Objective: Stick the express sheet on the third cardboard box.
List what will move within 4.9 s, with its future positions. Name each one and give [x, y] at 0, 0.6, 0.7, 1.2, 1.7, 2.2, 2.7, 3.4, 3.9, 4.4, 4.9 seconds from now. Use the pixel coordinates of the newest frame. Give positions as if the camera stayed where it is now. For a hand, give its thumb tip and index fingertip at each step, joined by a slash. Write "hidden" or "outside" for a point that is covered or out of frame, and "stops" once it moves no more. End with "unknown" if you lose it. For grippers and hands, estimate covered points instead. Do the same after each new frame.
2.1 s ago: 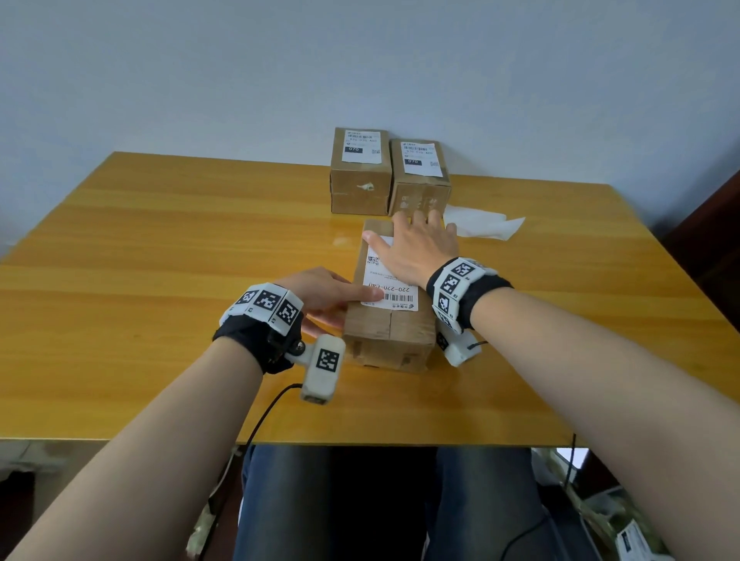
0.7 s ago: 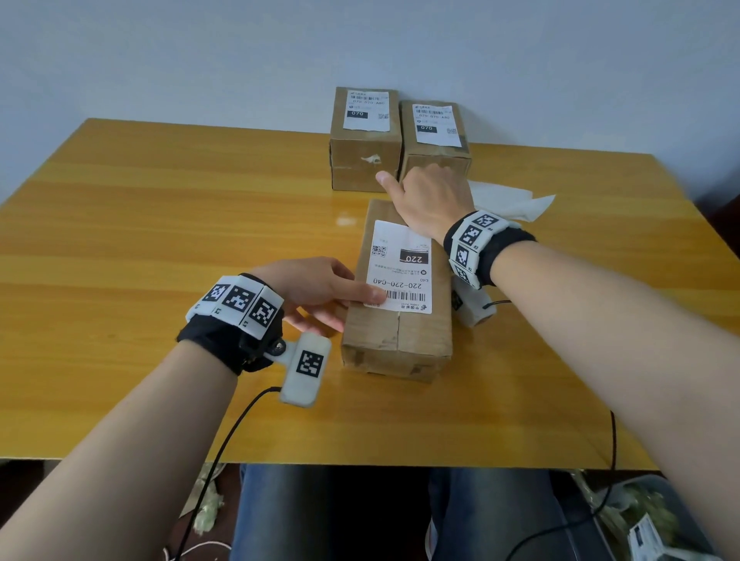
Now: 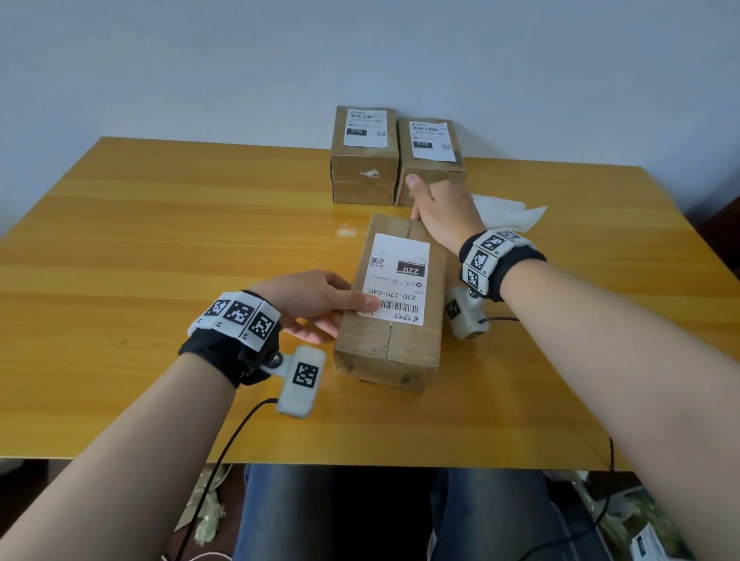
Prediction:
long cardboard box with 220 shipping label: [394, 298] [362, 259] [362, 263] [371, 283] [366, 288] [365, 289] [365, 287] [364, 285] [363, 285] [363, 296] [395, 321]
left hand: [380, 305]/[359, 301] [288, 225]/[268, 222] [307, 232]/[285, 224] [351, 194]/[338, 182] [388, 223]/[357, 199] [374, 213]/[345, 206] [335, 199]/[342, 193] [342, 181]/[333, 178] [328, 172]/[333, 183] [356, 258]/[326, 226] [394, 295]/[366, 279]
right hand: [411, 174]/[414, 224] [421, 227]/[442, 238] [415, 240]/[440, 253] [398, 288]/[398, 243] [390, 301]/[392, 250] [390, 304]/[392, 275] [390, 305]/[396, 285] [395, 309]/[395, 288] [394, 307]/[395, 288] [390, 316]/[398, 299] [375, 255]/[400, 232]

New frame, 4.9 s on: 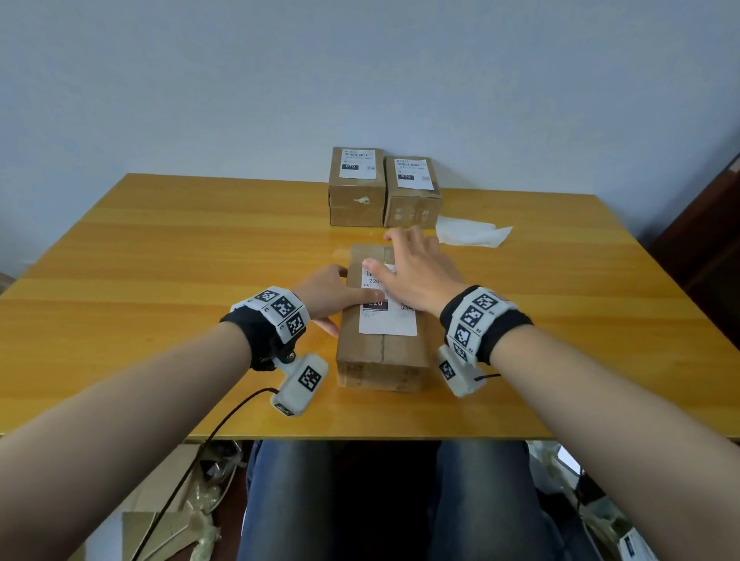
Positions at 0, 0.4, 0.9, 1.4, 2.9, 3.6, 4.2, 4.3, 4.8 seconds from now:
long cardboard box with 220 shipping label: [385, 318] [386, 319] [387, 318] [391, 315] [366, 289] [379, 291] stops
left hand: [384, 293]/[359, 284] [376, 296]/[354, 281] [376, 298]/[353, 279] [378, 299]/[353, 277] [297, 224]/[298, 246] [337, 276]/[319, 273] [341, 284]/[319, 279] [341, 284]/[319, 279] [327, 270]/[320, 268]
right hand: [367, 261]/[388, 244] [358, 260]/[378, 252] [360, 242]/[383, 252] [361, 228]/[390, 253] [415, 234]/[410, 223] [417, 227]/[420, 241] [417, 233]/[429, 253] [421, 237]/[430, 251] [431, 229]/[435, 238]

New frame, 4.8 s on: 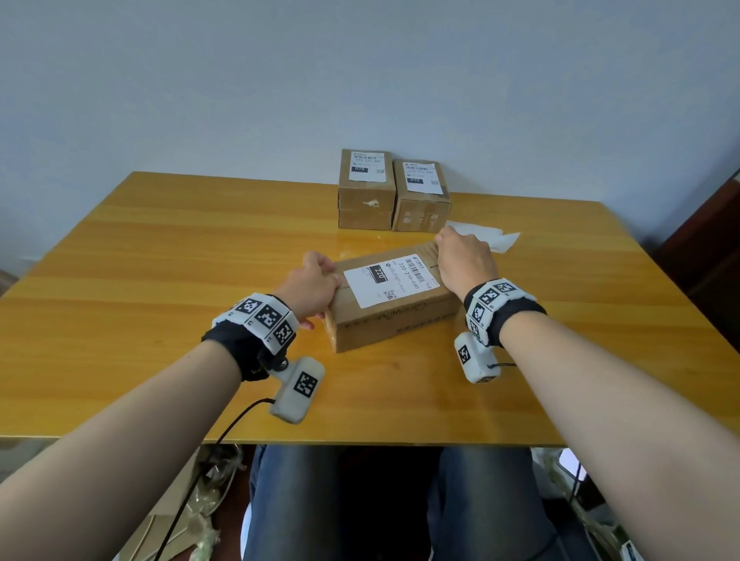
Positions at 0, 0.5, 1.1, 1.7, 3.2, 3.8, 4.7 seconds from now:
long cardboard box with 220 shipping label: [391, 294] [388, 292] [382, 307] [379, 305] [292, 238] [288, 220] [319, 189]
white label backing paper: [486, 237] [486, 237] [486, 237] [486, 237] [486, 237] [486, 237] [534, 222]
left hand: [338, 274]/[331, 271] [360, 228]/[363, 258] [392, 238]/[365, 233] [372, 226]/[349, 231] [257, 253]/[263, 263] [250, 236]/[244, 232] [292, 194]/[282, 203]
right hand: [441, 234]/[445, 243] [421, 265]/[453, 292] [390, 292]/[432, 322] [386, 294]/[422, 319] [390, 230]/[385, 242] [394, 222]/[389, 239] [463, 212]/[466, 223]

